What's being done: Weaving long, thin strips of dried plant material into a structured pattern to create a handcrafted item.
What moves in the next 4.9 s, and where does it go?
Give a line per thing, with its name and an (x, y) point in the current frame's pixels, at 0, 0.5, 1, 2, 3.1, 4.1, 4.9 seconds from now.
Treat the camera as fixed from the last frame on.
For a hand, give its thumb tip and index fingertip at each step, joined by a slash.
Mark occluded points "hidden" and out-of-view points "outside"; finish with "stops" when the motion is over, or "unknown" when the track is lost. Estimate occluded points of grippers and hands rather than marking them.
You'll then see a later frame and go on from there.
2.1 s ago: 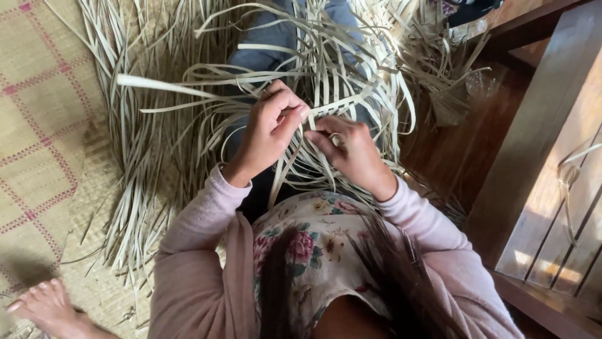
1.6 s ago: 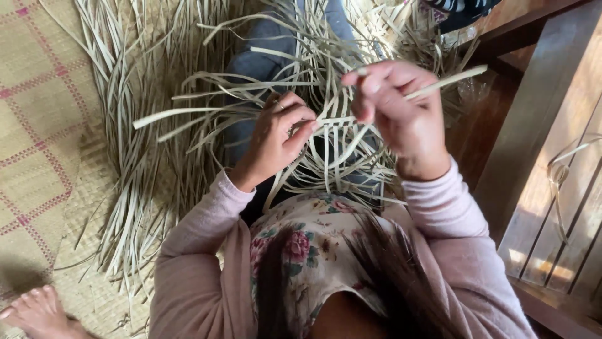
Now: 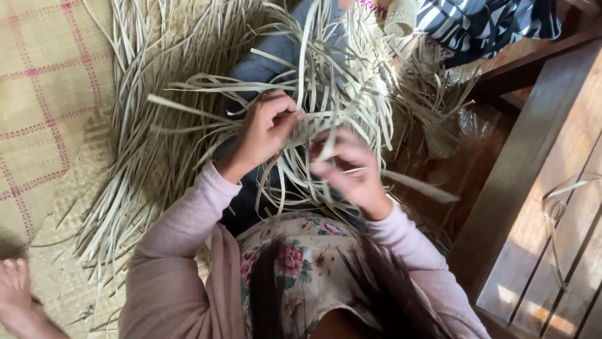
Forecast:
partly woven piece of pale plant strips: (320, 127) (328, 144) (335, 138) (330, 141) (334, 137) (333, 145) (336, 143)
left hand: (302, 114)/(295, 122) (318, 135)/(313, 143) (322, 129)/(317, 140) (322, 129)/(317, 137) (325, 121)/(320, 130) (331, 137)/(321, 140) (328, 135)/(328, 132)
right hand: (311, 163)/(312, 159) (338, 135)/(329, 135) (329, 109)/(333, 121) (336, 142)/(331, 145) (324, 148)/(328, 152) (350, 134)/(343, 126) (337, 119)/(336, 120)

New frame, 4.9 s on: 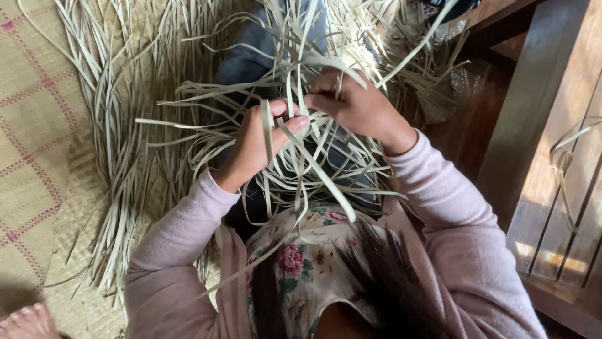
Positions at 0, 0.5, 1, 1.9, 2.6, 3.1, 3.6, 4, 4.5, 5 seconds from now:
partly woven piece of pale plant strips: (315, 130) (303, 126) (303, 129) (301, 132) (305, 126) (305, 128) (302, 132) (302, 136) (290, 127) (273, 119)
left hand: (305, 123)/(305, 120) (291, 112)/(294, 106) (292, 114)/(286, 126) (299, 123)/(295, 124) (301, 121)/(288, 123) (302, 122)/(294, 115) (300, 123)/(290, 118) (307, 132)/(299, 109) (308, 100)/(302, 108) (278, 51)/(289, 77)
right hand: (312, 104)/(311, 105) (326, 118)/(317, 119) (302, 127)/(303, 125) (306, 119)/(310, 122) (308, 100)/(314, 107) (300, 100)/(301, 97) (304, 142)/(319, 139) (325, 131)/(313, 127) (587, 165)/(550, 170) (280, 196)/(266, 171)

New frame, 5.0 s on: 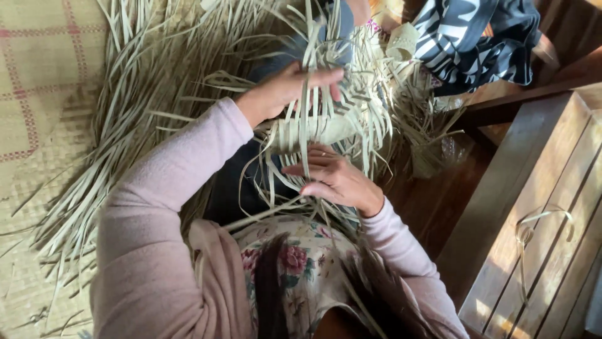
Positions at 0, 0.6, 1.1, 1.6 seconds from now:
partly woven piece of pale plant strips: (312, 129) (311, 137) (314, 137) (318, 148)
left hand: (337, 76)/(332, 101) outside (276, 47)/(294, 64) (328, 137)/(327, 125)
right hand: (300, 197)/(288, 174) (317, 176)/(313, 164) (312, 102)/(325, 86) (311, 81)/(323, 79)

